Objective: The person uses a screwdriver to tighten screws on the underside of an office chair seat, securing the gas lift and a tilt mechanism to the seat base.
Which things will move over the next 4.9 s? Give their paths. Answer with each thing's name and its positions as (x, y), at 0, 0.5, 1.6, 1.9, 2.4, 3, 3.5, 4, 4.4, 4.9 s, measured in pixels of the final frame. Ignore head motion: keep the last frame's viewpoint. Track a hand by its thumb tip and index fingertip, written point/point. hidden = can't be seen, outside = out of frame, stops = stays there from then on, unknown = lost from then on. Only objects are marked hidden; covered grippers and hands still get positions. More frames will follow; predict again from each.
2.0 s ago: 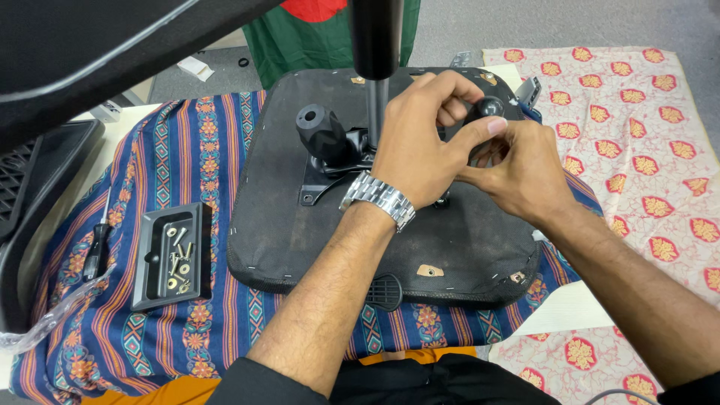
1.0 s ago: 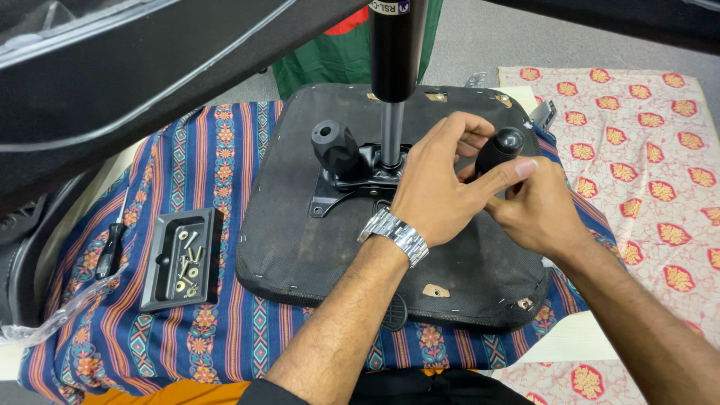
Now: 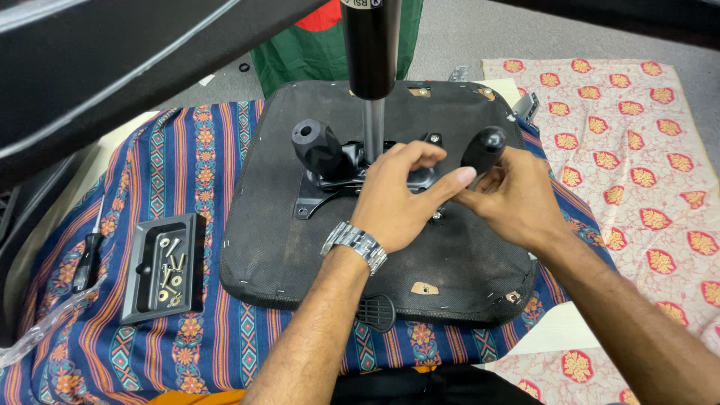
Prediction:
black-handled screwdriver: (475, 164) (496, 155) (475, 163) (466, 167) (448, 168) (468, 175) (468, 160) (464, 172) (467, 165) (466, 165)
silver screw with washer: (439, 214) (428, 208) (424, 210) (428, 210) (424, 214) (428, 211) (432, 216) stops
left hand: (463, 181)/(438, 158) (411, 242)/(407, 241) (407, 238)/(403, 244) stops
right hand: (451, 189)/(469, 178) (484, 153)/(509, 126) (453, 168)/(482, 134) (472, 178)/(501, 141) (443, 178)/(440, 137) (471, 172)/(512, 149) (471, 163)/(476, 136) (467, 179)/(501, 148) (462, 170)/(518, 142) (488, 177)/(463, 143)

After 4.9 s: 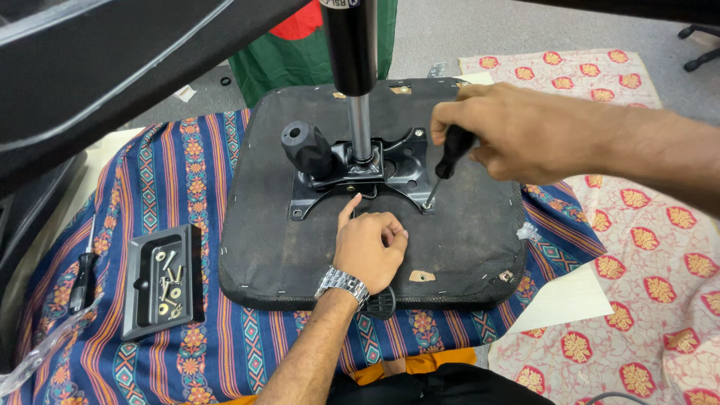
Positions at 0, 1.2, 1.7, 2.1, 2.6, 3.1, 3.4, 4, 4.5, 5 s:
black-handled screwdriver: (450, 158) (459, 164) (434, 154) (442, 158) (442, 152) (424, 160) (444, 157) (439, 164) (433, 162) (447, 158)
right hand: (472, 166)/(446, 137) (446, 156)/(441, 160) (421, 118)/(411, 109) (407, 129)/(449, 126) (468, 87)/(424, 126) (404, 140)/(437, 133) (440, 141)/(449, 112) (440, 169)/(454, 136) (430, 172)/(421, 139) (423, 144)/(449, 117)

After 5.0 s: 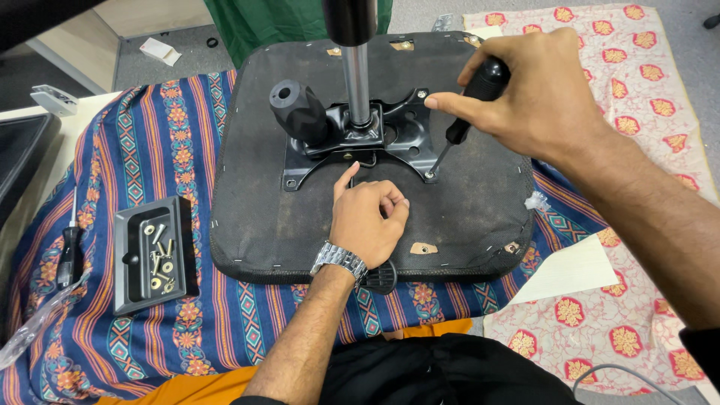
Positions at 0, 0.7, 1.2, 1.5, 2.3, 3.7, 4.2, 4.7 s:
black-handled screwdriver: (464, 120) (465, 114) (453, 118) (442, 129) (458, 111) (469, 142) (479, 146) (472, 140)
right hand: (438, 104)/(468, 73) (454, 91)/(493, 68) (467, 121)/(449, 88) (449, 143)/(443, 105) (451, 111)/(478, 72) (471, 160)/(482, 118) (484, 156)/(499, 121) (476, 148)/(494, 111)

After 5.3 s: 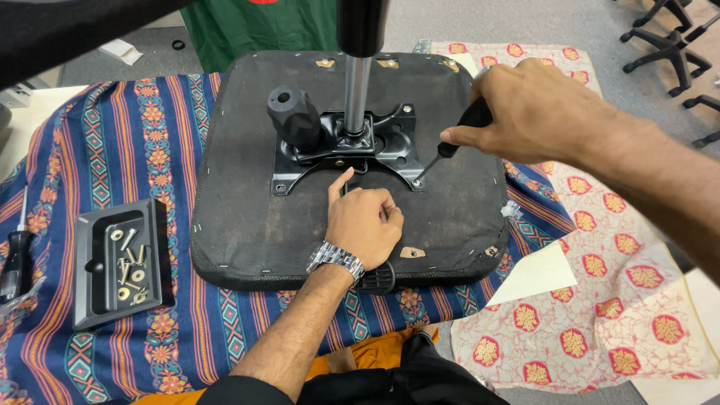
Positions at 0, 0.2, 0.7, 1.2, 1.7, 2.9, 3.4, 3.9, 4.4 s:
black-handled screwdriver: (459, 135) (443, 131) (440, 131) (453, 133) (448, 130) (438, 130) (450, 122) (454, 125) (450, 132)
right hand: (455, 140)/(493, 107) (449, 137)/(447, 99) (434, 140)/(452, 103) (441, 122)/(472, 114) (437, 116)/(468, 99) (411, 127)/(440, 100) (443, 111)/(446, 91) (435, 107)/(464, 66) (447, 134)/(452, 102)

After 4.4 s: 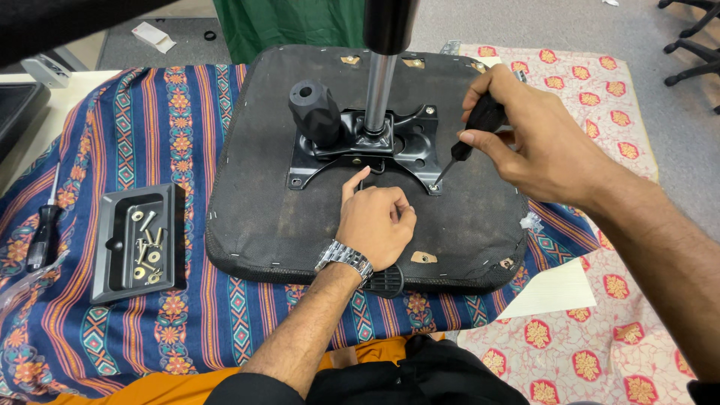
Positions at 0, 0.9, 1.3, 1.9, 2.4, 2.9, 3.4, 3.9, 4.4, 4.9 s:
black-handled screwdriver: (469, 137) (473, 134) (469, 136) (474, 137) (472, 139) (487, 152) (448, 159) (471, 150) (417, 186) (402, 176)
left hand: (411, 211)/(403, 221) (411, 210)/(403, 221) (411, 209)/(403, 220) (411, 209)/(403, 219) (410, 212)/(404, 222) (406, 213)/(400, 223) (407, 212)/(402, 222) (292, 228)/(301, 227) (138, 253)/(132, 245) (159, 231)/(152, 227)
right hand: (466, 139)/(474, 106) (472, 131)/(482, 97) (469, 135)/(480, 99) (471, 134)/(490, 106) (481, 153)/(482, 110) (491, 159)/(546, 133) (444, 167)/(466, 144) (466, 142)/(494, 132) (441, 216)/(430, 211) (421, 203)/(410, 202)

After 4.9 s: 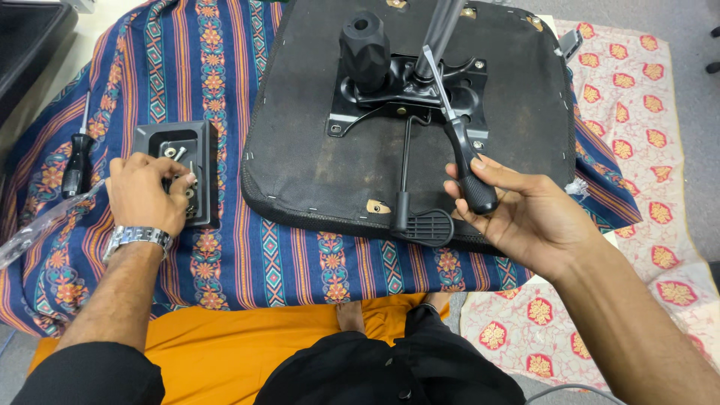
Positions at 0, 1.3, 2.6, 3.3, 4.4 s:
black-handled screwdriver: (459, 133) (467, 141) (420, 130) (420, 130) (433, 125)
short metal screw: (189, 180) (324, 127) (329, 126) (329, 130) (366, 172)
left hand: (191, 179)/(184, 175) (318, 119)/(312, 123) (323, 120)/(321, 122) (321, 116)/(320, 119) (353, 157)/(354, 162)
right hand: (478, 163)/(463, 162) (429, 179)/(430, 172) (389, 157)/(392, 166) (391, 162)/(398, 171) (402, 171)/(430, 180)

